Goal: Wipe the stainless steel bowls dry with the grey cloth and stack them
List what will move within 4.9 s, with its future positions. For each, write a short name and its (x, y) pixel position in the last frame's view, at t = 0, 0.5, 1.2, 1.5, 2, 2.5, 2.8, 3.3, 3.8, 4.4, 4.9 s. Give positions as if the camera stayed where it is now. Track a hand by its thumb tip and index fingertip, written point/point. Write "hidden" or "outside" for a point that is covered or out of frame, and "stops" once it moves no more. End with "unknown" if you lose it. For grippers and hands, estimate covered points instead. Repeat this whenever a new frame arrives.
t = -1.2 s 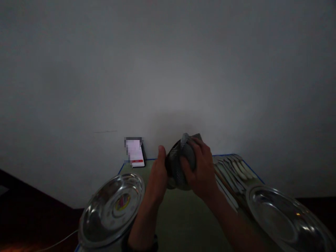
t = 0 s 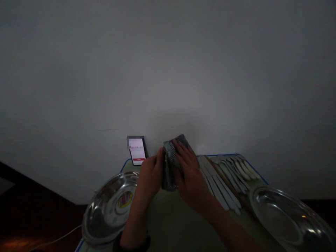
deep stainless steel bowl: (176, 161) (184, 185) (191, 193) (184, 175) (189, 181) (174, 155) (191, 186) (181, 161) (184, 186) (190, 191) (182, 169)
grey cloth: (173, 157) (190, 164) (196, 164) (203, 148) (205, 154) (209, 146) (206, 155) (211, 147) (195, 159) (198, 162) (206, 145)
left hand: (168, 149)/(167, 170) (180, 163)/(177, 185) (179, 166)/(181, 175) (164, 148)/(167, 160) (170, 153)/(170, 159) (144, 143)/(150, 148) (169, 158)/(171, 166) (151, 148)/(156, 155) (168, 156)/(164, 168) (177, 159)/(177, 168) (156, 148)/(158, 157)
right hand: (174, 165)/(169, 148) (191, 163)/(190, 169) (195, 160)/(197, 168) (198, 147)/(195, 152) (201, 149)/(198, 155) (206, 138)/(199, 145) (200, 151)/(197, 158) (208, 140)/(200, 146) (192, 154)/(191, 161) (194, 156)/(193, 162) (201, 143)/(198, 150)

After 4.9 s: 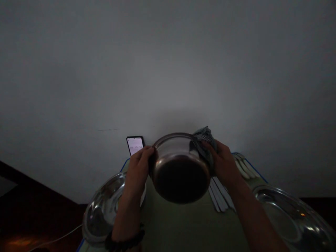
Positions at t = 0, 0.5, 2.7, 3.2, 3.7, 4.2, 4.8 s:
deep stainless steel bowl: (181, 168) (177, 158) (180, 153) (179, 138) (183, 156) (174, 144) (178, 157)
grey cloth: (204, 144) (208, 142) hidden (194, 155) (206, 142) (168, 158) hidden
left hand: (155, 148)/(157, 157) (151, 142)/(155, 146) (156, 144)/(162, 152) (158, 142)/(174, 144) (165, 144)/(171, 153) (151, 146)/(161, 146) (157, 146)/(166, 148)
right hand: (199, 142)/(197, 149) (205, 139)/(197, 142) unknown

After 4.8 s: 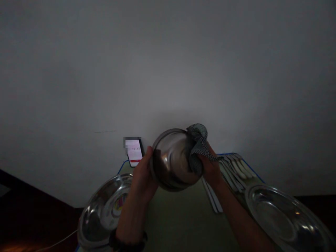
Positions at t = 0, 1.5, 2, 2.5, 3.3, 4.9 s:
deep stainless steel bowl: (175, 160) (180, 174) (174, 159) (170, 148) (173, 151) (185, 168)
grey cloth: hidden (192, 163) (202, 145) (195, 153) (170, 159) (216, 148)
left hand: (154, 149)/(163, 150) (182, 163)/(184, 181) (144, 150)/(157, 145) (148, 150)/(159, 141) (157, 151)/(166, 151) (156, 156)/(158, 162)

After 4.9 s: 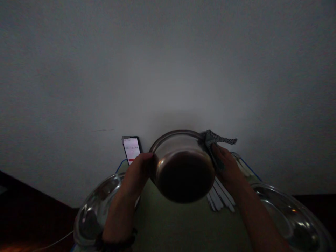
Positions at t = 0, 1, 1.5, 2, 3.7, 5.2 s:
deep stainless steel bowl: (182, 166) (181, 192) (177, 157) (177, 155) (181, 150) (145, 146)
grey cloth: (214, 146) (204, 155) (210, 150) (210, 153) (215, 147) (183, 171)
left hand: (154, 154)/(156, 160) (158, 161)/(158, 168) (148, 147)/(151, 148) (144, 147)/(156, 155) (156, 154)/(158, 152) (116, 144)/(124, 153)
right hand: (207, 144)/(198, 154) (200, 152)/(195, 158) (199, 148)/(193, 146) (203, 148)/(194, 144) (207, 142)/(200, 140) (184, 171)/(182, 173)

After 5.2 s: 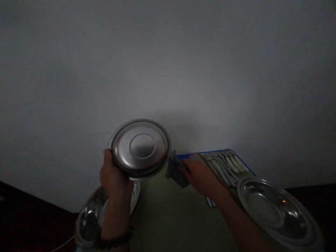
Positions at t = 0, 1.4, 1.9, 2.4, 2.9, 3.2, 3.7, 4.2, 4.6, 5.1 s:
deep stainless steel bowl: (140, 148) (175, 159) (204, 170) (204, 175) (213, 191) (253, 214) (324, 251) (265, 232) stops
grey cloth: (177, 170) (188, 195) (188, 195) (188, 195) (188, 195) (188, 195) (188, 195) (188, 195) (164, 192) (164, 191)
nested stainless steel bowls: (277, 210) (277, 210) (272, 204) (271, 216) (205, 182) (239, 204) (306, 238) (280, 214) stops
left hand: (112, 148)/(120, 157) (159, 155)/(164, 155) (183, 162)/(185, 159) (186, 159)/(185, 157) (189, 163)/(196, 165) (220, 184)/(221, 179) (276, 228)/(264, 200) (204, 187)/(205, 190) (139, 184)/(134, 195) (123, 184)/(122, 188)
right hand: (180, 171)/(178, 172) (188, 154)/(197, 138) (265, 188)/(257, 177) (269, 189)/(261, 187) (218, 169)/(214, 161) (245, 183)/(241, 175) (299, 206)/(289, 197) (235, 182)/(230, 165) (168, 191)/(168, 177) (163, 201)/(166, 182)

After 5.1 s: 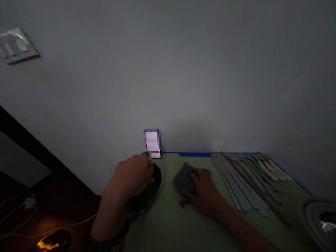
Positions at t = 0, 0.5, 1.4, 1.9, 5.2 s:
grey cloth: (187, 181) (188, 186) (200, 192) (198, 181) (200, 172)
steel bowl with yellow sticker: (138, 179) (156, 160) (186, 147) (170, 141) (200, 164)
left hand: (149, 165)/(147, 170) (154, 155)/(151, 159) (166, 142)/(170, 141) (165, 144)/(158, 131) (192, 174)/(188, 162)
right hand: (184, 191)/(186, 174) (180, 183)/(181, 170) (215, 145)/(213, 136) (196, 195)/(187, 191) (196, 184)/(200, 168)

